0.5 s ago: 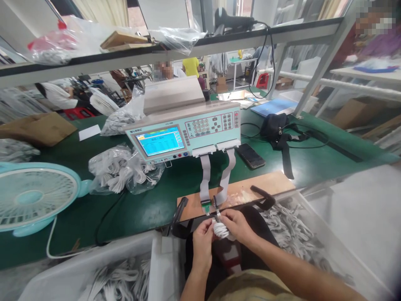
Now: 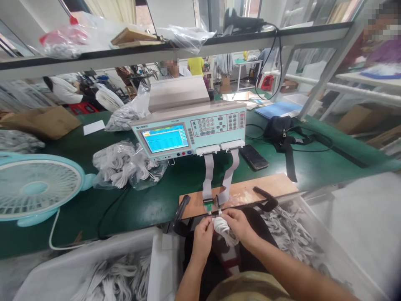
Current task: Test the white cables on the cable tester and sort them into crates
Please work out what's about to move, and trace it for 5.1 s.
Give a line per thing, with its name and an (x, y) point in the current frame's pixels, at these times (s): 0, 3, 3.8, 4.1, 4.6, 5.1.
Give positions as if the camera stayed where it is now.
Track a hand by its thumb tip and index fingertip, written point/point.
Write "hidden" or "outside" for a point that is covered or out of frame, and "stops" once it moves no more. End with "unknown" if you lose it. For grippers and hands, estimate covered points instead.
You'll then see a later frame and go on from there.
coiled white cable: hidden hidden (223, 258) (235, 249) (236, 242) (226, 235)
coiled white cable: hidden hidden (219, 284) (233, 274) (216, 275) (212, 255)
right hand: (220, 213)/(221, 221) (218, 213)/(219, 218) (266, 232)/(268, 234) (241, 242)/(237, 245) (233, 228)/(230, 234) (220, 220)/(221, 227)

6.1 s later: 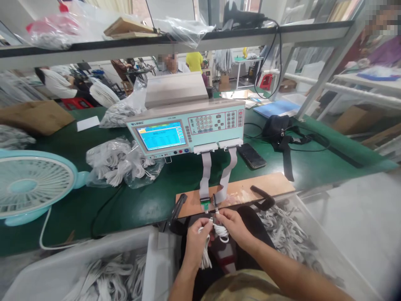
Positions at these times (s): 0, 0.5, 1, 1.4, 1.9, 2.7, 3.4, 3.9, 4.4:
coiled white cable: (205, 253) (205, 243) (208, 247) (211, 245) (215, 250) (223, 259) (234, 271) (235, 286) (222, 234)
left hand: (213, 222)/(212, 226) (210, 220)/(212, 228) (208, 217)/(211, 225) (209, 217)/(213, 223) (210, 212)/(209, 222) (215, 225)/(221, 236) (231, 252)/(228, 263) (230, 263)/(230, 271) (213, 228)/(214, 227)
right hand: (216, 214)/(219, 223) (215, 213)/(216, 221) (215, 212)/(216, 218) (216, 213)/(213, 219) (215, 213)/(213, 219) (260, 233)/(263, 234) (237, 257)/(236, 261) (235, 277)/(234, 275) (221, 215)/(217, 221)

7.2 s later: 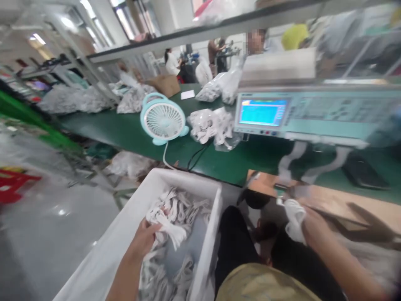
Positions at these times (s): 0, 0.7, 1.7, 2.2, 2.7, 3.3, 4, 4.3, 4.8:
coiled white cable: (169, 226) (288, 230) (309, 253) (306, 259) (303, 265) (294, 225) (299, 223) (295, 221) (293, 221)
coiled white cable: (158, 222) (277, 218) (293, 243) (291, 243) (290, 243) (281, 222) (273, 221) (275, 222) (276, 223)
left hand: (161, 223)/(161, 210) (286, 222)/(284, 203) (317, 264)/(300, 240) unknown
right hand: (289, 204)/(287, 206) (301, 202)/(292, 209) (319, 260)/(312, 255) (307, 270)/(306, 268) (306, 259)/(300, 257) (298, 209)/(295, 216) (300, 203)/(296, 211) stops

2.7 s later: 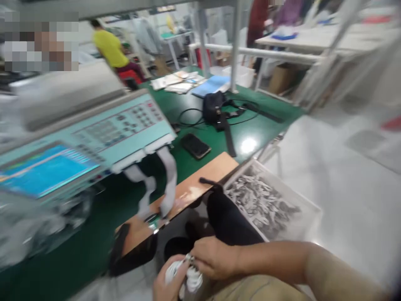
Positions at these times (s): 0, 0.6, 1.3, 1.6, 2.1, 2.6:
coiled white cable: (194, 277) (170, 251) (170, 246) (167, 248) stops
coiled white cable: (175, 274) (159, 264) (152, 273) (156, 269) (160, 265) (163, 264)
left hand: (186, 261)/(183, 263) (162, 240)/(163, 239) (155, 244)/(158, 246) (155, 240)/(158, 243) (155, 241)/(157, 242) (154, 238)/(158, 241)
right hand: (193, 267)/(193, 267) (164, 233)/(169, 239) (157, 231)/(166, 235) (155, 232)/(163, 235) stops

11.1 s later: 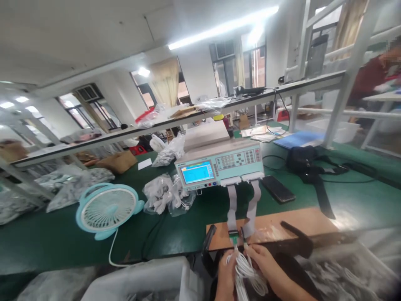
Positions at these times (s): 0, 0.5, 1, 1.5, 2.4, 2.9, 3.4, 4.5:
coiled white cable: (252, 273) (245, 264) (277, 297) hidden hidden hidden hidden hidden
coiled white cable: (240, 282) (238, 275) outside (268, 297) (273, 284) (274, 292) (275, 300) (252, 270)
coiled white cable: hidden hidden outside outside (260, 294) (244, 287) (228, 281) (245, 294)
left hand: (237, 251)/(241, 255) (237, 249)/(239, 256) (245, 270)/(250, 279) (258, 264)/(254, 258) (267, 285)/(269, 274) unknown
right hand: (244, 246)/(248, 259) (245, 246)/(246, 256) (273, 271)/(287, 286) outside/(266, 296) (272, 297)/(261, 275) unknown

